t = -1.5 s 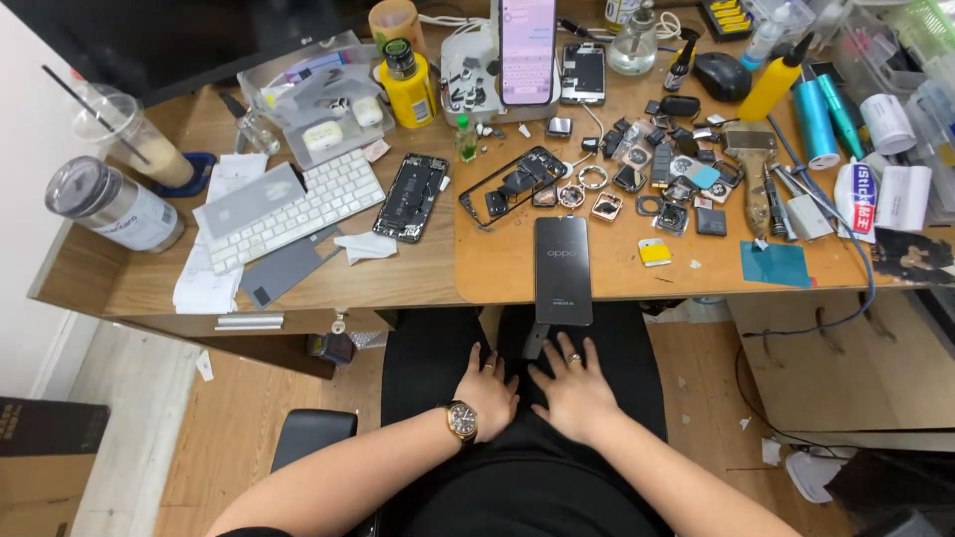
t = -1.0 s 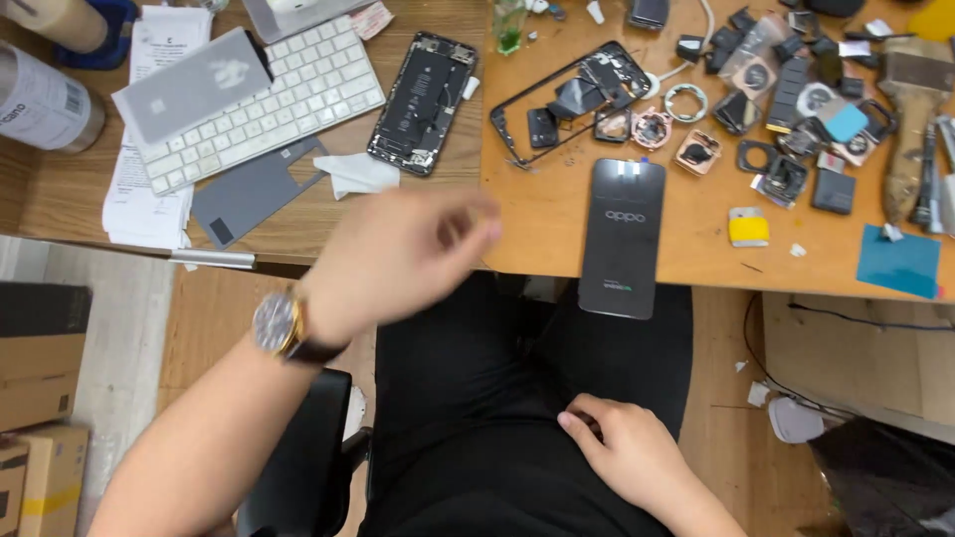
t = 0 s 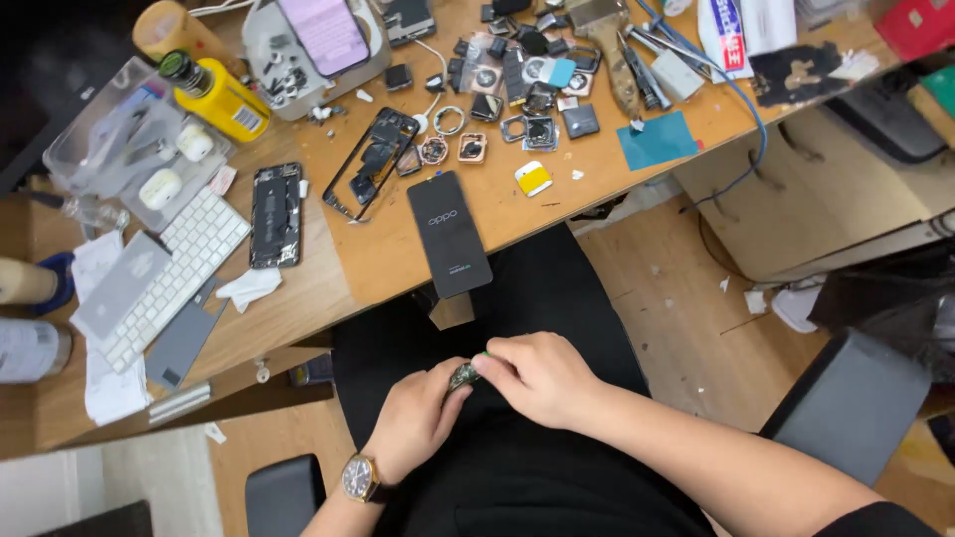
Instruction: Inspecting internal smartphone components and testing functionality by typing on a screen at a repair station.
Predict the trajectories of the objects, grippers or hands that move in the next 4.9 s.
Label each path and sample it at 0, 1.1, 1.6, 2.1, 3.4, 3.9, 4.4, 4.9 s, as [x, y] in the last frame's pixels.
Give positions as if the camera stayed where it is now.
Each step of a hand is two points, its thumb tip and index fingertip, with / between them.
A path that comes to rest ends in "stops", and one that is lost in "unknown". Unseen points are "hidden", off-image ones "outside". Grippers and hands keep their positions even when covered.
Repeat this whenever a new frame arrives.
small green glass bottle: [461, 377] [450, 373] hidden hidden hidden hidden hidden [431, 380]
left hand: [467, 390]/[468, 369] [429, 368]/[447, 365] [359, 430]/[405, 454] [371, 450]/[437, 453] [377, 473]/[428, 482] [369, 469]/[414, 485] [420, 498]/[484, 478] [404, 381]/[421, 358]
right hand: [478, 359]/[518, 379] [476, 348]/[473, 342] [477, 338]/[473, 329] [470, 354]/[463, 344] [465, 365]/[456, 353] [466, 369]/[456, 359] [465, 370]/[456, 360] [472, 343]/[464, 333]

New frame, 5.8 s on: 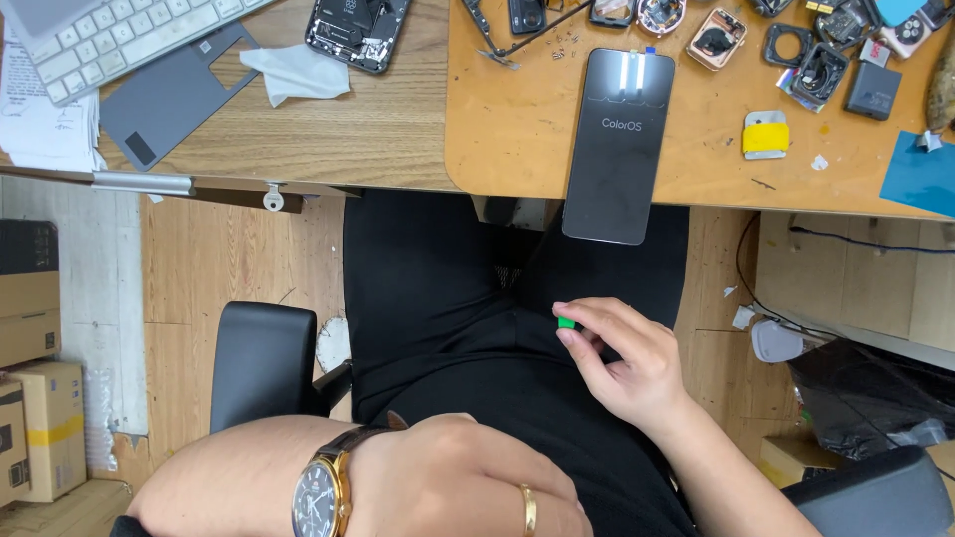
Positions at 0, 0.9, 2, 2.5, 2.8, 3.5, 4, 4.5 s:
small green glass bottle: hidden hidden [566, 356] hidden hidden hidden [611, 424] [551, 361]
green bottle cap: [566, 322] [650, 350] [630, 354] [637, 343] [642, 342] [648, 363] [659, 427] [640, 387]
left hand: [523, 503]/outside [547, 531]/[590, 510] [555, 364]/[576, 335] outside/[590, 533] outside/[556, 536] [560, 531]/[541, 528] [590, 403]/[626, 387] [550, 364]/[569, 346]
right hand: [562, 330]/[557, 313] [636, 354]/[647, 333] [621, 357]/[627, 342] [631, 340]/[638, 328] [636, 340]/[643, 328] [640, 366]/[651, 351] [649, 440]/[659, 413] [631, 399]/[649, 388]

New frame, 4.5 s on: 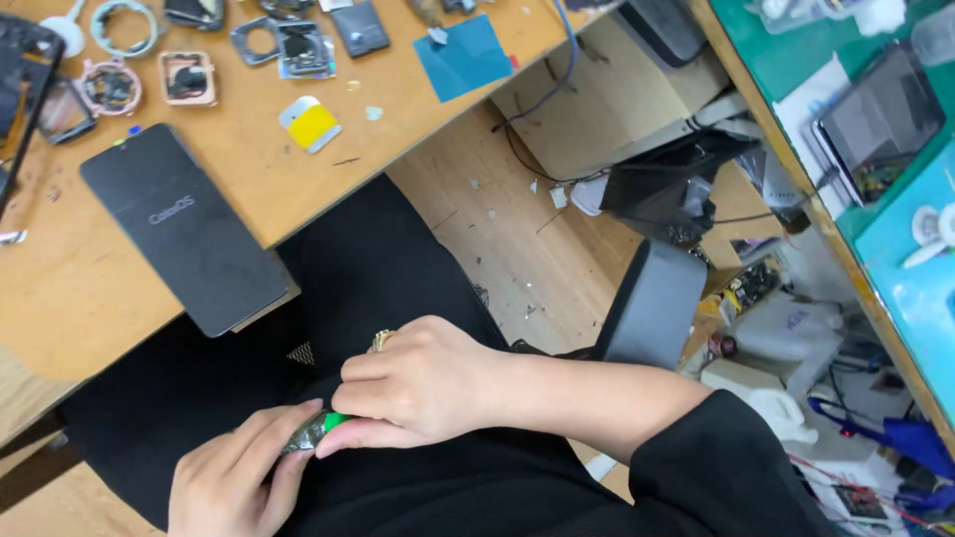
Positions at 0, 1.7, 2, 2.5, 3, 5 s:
small green glass bottle: [306, 436] [150, 473] [49, 472] outside outside outside
green bottle cap: [336, 422] [162, 460] [67, 481] outside outside outside
left hand: [307, 438]/[313, 408] [165, 469]/[149, 439] [49, 482]/[22, 451] outside outside outside
right hand: [319, 449]/[358, 407] outside outside outside outside unknown

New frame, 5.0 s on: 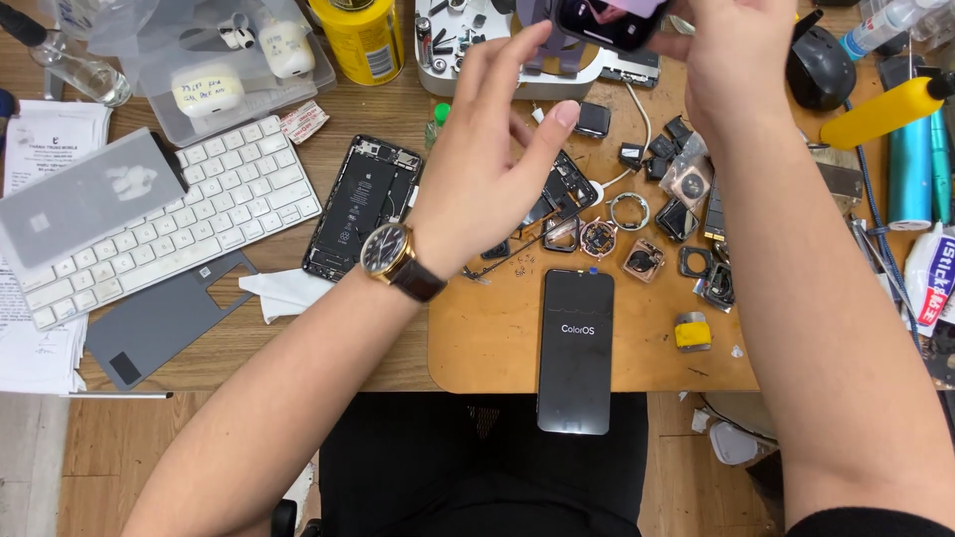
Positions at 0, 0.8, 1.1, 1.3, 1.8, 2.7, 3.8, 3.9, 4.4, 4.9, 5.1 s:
black-cased iPhone with lit chat screen: hidden [566, 98] [584, 98] [589, 110] [589, 114] [581, 114] [578, 113] [580, 114] [590, 116] stops
left hand: [566, 110]/[546, 32] [517, 117]/[507, 55] [541, 147]/[514, 59] [552, 186]/[518, 65] [567, 190]/[513, 67] [556, 182]/[510, 66] [548, 190]/[511, 72] [548, 204]/[511, 71] [557, 205]/[518, 80] [566, 201]/[517, 77] [568, 207]/[518, 76]

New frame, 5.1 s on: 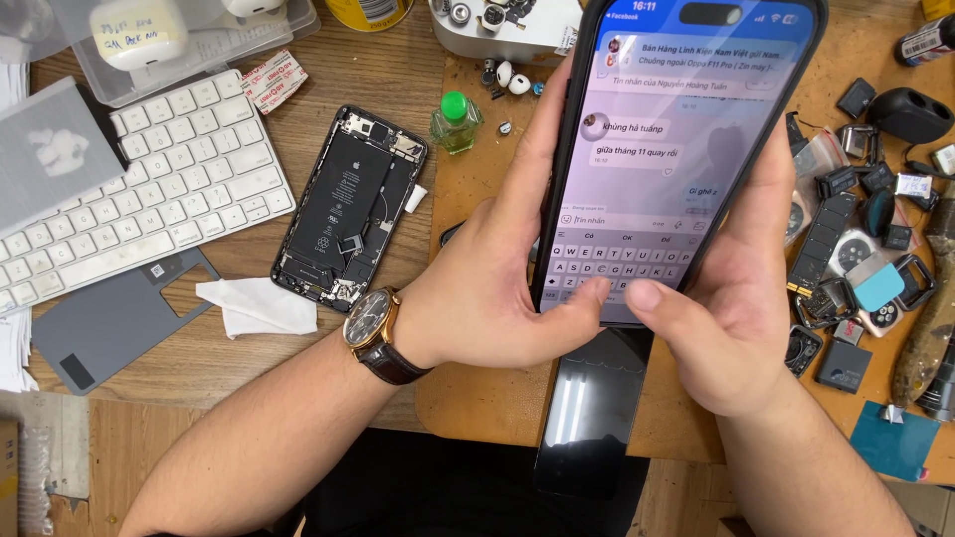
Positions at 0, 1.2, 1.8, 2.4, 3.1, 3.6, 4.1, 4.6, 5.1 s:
left hand: [608, 277]/[563, 73] [601, 272]/[556, 70] [596, 268]/[554, 69] [587, 272]/[558, 61] [593, 276]/[556, 71] [589, 274]/[553, 57] [591, 274]/[549, 60] [591, 272]/[549, 63] [578, 273]/[554, 63]
right hand: [639, 278]/[757, 96] [640, 287]/[750, 102] [625, 297]/[757, 106] [655, 283]/[748, 97] [646, 292]/[751, 93] [653, 298]/[775, 95] stops

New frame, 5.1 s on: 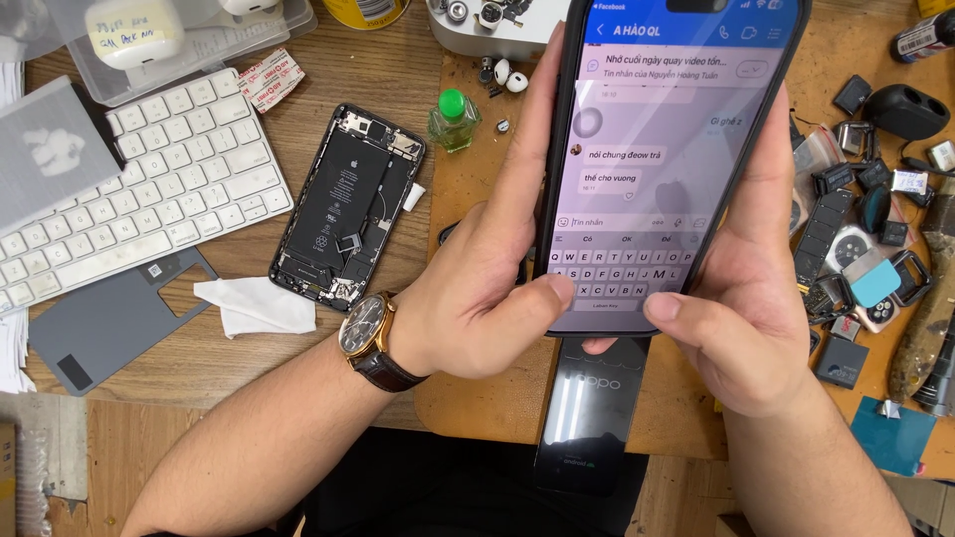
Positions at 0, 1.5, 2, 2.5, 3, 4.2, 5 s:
black-cased iPhone with lit chat screen: [655, 152] [641, 188] [624, 210] [628, 159] [645, 157] [652, 153] [656, 159]
left hand: [576, 272]/[551, 62] [603, 275]/[514, 66] [580, 296]/[512, 72] [571, 300]/[519, 93] [599, 268]/[530, 79] [586, 280]/[537, 75] [585, 284]/[537, 83]
right hand: [650, 292]/[777, 91] [668, 280]/[758, 61] [693, 281]/[688, 145] [635, 285]/[751, 104] [626, 300]/[739, 95] [656, 282]/[743, 98] [639, 269]/[749, 98]

